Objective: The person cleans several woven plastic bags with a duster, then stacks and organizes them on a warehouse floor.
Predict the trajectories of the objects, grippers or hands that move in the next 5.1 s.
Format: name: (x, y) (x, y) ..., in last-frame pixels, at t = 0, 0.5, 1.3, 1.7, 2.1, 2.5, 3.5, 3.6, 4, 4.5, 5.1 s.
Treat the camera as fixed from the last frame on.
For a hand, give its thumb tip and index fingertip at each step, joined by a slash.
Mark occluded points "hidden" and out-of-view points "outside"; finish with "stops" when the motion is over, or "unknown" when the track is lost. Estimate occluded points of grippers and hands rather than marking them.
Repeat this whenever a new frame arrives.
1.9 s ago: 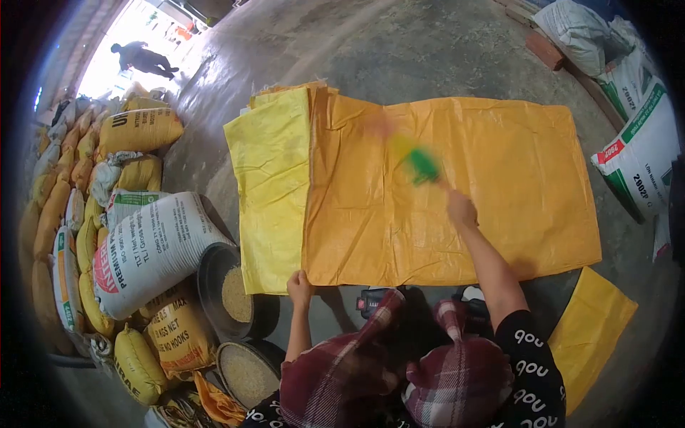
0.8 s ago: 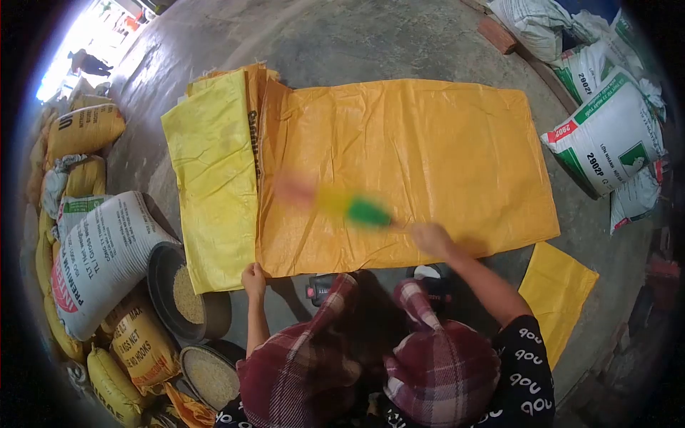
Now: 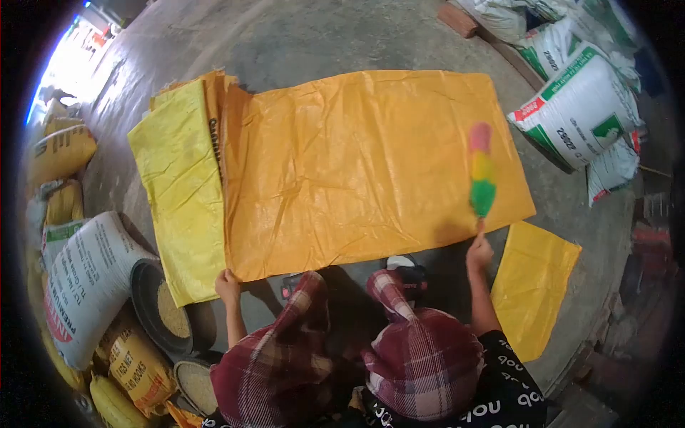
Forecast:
multicolored feather duster: (482, 179) (495, 170) (418, 186) (442, 209) (467, 235) (482, 252) (606, 235) (630, 266) (574, 362) (535, 350) (560, 305)
orange woven bag: (375, 169) (379, 171) (398, 165) (494, 113) (462, 154) (447, 161) (502, 222) (537, 253) (572, 315) (546, 305) (546, 305)
left hand: (228, 271)/(230, 275) (206, 254)/(214, 262) (212, 152)/(225, 157) (589, 159)/(585, 147) (493, 165)/(491, 152) (395, 206)/(388, 208) (424, 209)/(431, 201) (443, 205)/(448, 202) (531, 266)/(528, 262) (376, 196)/(372, 187) (281, 245)/(274, 228)
right hand: (477, 234)/(475, 237) (488, 224)/(483, 233) (438, 246)/(437, 235) (421, 255)/(422, 246) (448, 259)/(442, 263) (476, 304)/(462, 313) (539, 263)/(538, 265) (563, 297)/(563, 299) (528, 380)/(523, 382) (502, 367)/(499, 368) (525, 340)/(520, 343)

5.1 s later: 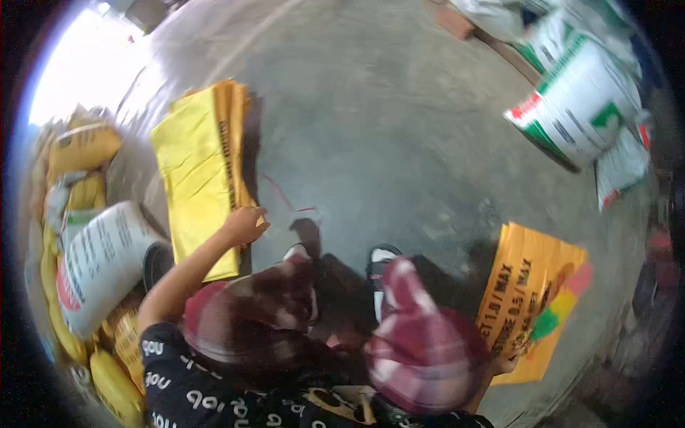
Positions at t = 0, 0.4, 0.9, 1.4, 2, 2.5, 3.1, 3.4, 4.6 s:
multicolored feather duster: (557, 311) (494, 145) (402, 135) (345, 175) (437, 230) (489, 264) (452, 205) (419, 200) (444, 125)
yellow woven URAE bag: (196, 177) (196, 177) (191, 192) (149, 178) (271, 75) (398, 136) (400, 149) (410, 149) (363, 164)
left hand: (266, 226)/(263, 212) (236, 257)/(211, 251) (181, 271)/(179, 275) (89, 138)/(90, 141) (351, 148)/(332, 142) (332, 202)/(332, 198) (340, 221)/(341, 228) (337, 213)/(342, 218) (286, 239)/(286, 245)
right hand: (516, 348)/(511, 351) (521, 220)/(521, 224) (470, 186)/(476, 191) (436, 212)/(446, 212) (417, 172)/(424, 178) (448, 269)/(451, 275) (412, 270)/(416, 274) (444, 253)/(447, 252) (444, 174)/(445, 181)

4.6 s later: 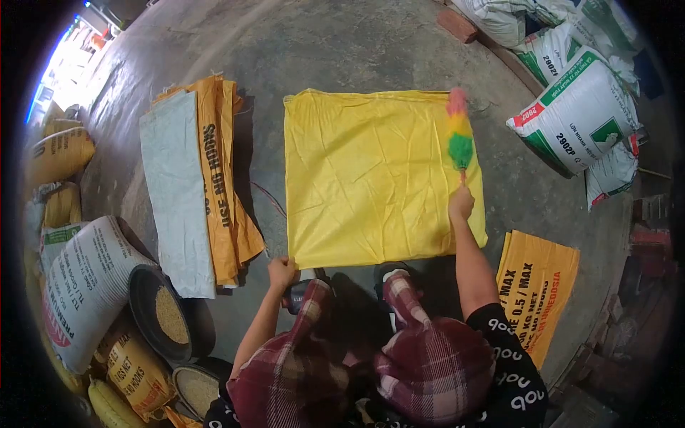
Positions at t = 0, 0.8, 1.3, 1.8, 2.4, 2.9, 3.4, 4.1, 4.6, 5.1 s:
multicolored feather duster: (459, 135) (322, 192) (407, 152) (486, 135) (406, 258) (456, 217) (511, 236) (631, 242) (371, 184) (357, 172)
yellow woven URAE bag: (380, 177) (382, 174) (384, 178) (388, 179) (385, 180) (386, 178) (399, 169) (450, 44) (399, 184) (394, 181)
left hand: (293, 258)/(292, 264) (294, 259)/(293, 261) (295, 260)/(293, 263) (295, 259)/(293, 263) (292, 258)/(290, 261) (300, 266)/(294, 246) (339, 206)/(333, 202) outside (276, 176)/(285, 182) (298, 198)/(302, 203)
right hand: (459, 185)/(457, 192) (393, 199)/(398, 200) (450, 203)/(449, 206) (494, 192)/(491, 196) (458, 281)/(462, 284) (472, 271)/(462, 286) (487, 301)/(480, 308) (568, 300)/(550, 309) (441, 243)/(444, 255) (417, 207)/(418, 207)

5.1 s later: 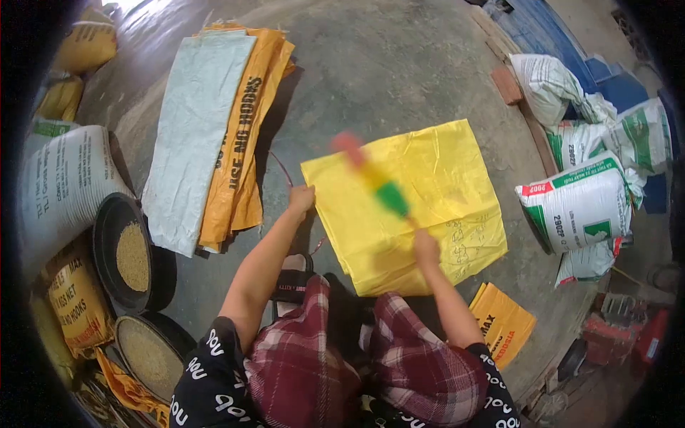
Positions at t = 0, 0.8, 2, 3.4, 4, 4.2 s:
multicolored feather duster: (379, 184) (346, 201) (351, 230) (474, 155) (532, 217) (538, 221)
yellow woven URAE bag: (409, 205) (387, 171) (395, 170) (386, 179) (428, 183) (428, 183)
left hand: (313, 186)/(314, 193) (290, 165)/(301, 170) (327, 216)/(325, 219) (298, 212)/(294, 220) (386, 259)/(382, 264) (395, 272)/(399, 263)
right hand: (422, 236)/(422, 236) (396, 256)/(398, 261) (399, 281)/(404, 287) (470, 206)/(469, 208) (501, 272)/(494, 273) (504, 274)/(495, 274)

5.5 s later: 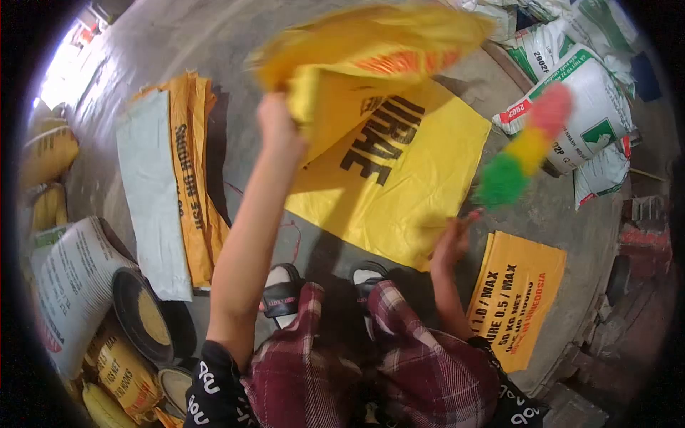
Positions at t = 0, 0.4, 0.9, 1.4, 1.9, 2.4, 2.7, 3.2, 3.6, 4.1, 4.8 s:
multicolored feather duster: (521, 158) (429, 173) (393, 159) (496, 198) (419, 151) (310, 171) (463, 103) (423, 125) (226, 264) (252, 168) (300, 111)
yellow woven URAE bag: (380, 134) (297, 142) (314, 160) (317, 163) (326, 166) (331, 168) (327, 170) (317, 176) (314, 171) (318, 174) (319, 175)
left hand: (286, 90)/(295, 78) (149, 193)/(155, 180) (200, 259)/(207, 261) (178, 261)/(191, 266) (202, 277)/(213, 282) (205, 279)/(215, 284) (207, 286)/(216, 288) (183, 280)/(191, 293) (188, 287)/(195, 294) (187, 288)/(195, 298) (193, 288)/(199, 292)
right hand: (452, 222)/(452, 220) (435, 234)/(444, 224) (421, 227)/(424, 229) (481, 247)/(487, 237) (438, 218)/(439, 218) (391, 183)/(393, 184) (450, 144)/(449, 150) (435, 185)/(437, 191) (299, 221)/(299, 218) (331, 167)/(335, 169) (344, 176)/(347, 184)

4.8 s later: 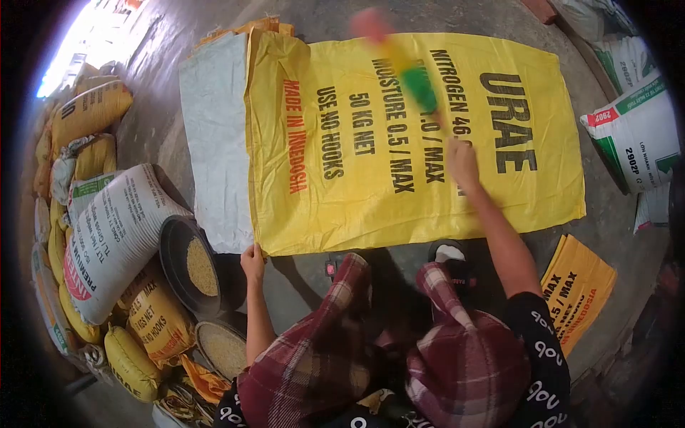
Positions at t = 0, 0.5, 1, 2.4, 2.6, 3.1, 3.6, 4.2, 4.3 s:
multicolored feather duster: (407, 70) (506, 114) (539, 113) hidden hidden (520, 245) (603, 259) (573, 207) (583, 223)
yellow woven URAE bag: (412, 141) (414, 144) (417, 139) (593, 117) (560, 119) (526, 140) (519, 132) (509, 129) (512, 129)
right hand: (449, 147)/(449, 156) (501, 197)/(499, 202) (529, 190)/(526, 192) (468, 238)/(463, 248) (476, 247)/(471, 260) (514, 280)/(509, 291) (562, 287)/(552, 285) (540, 267)/(538, 269) (537, 263)/(524, 264)

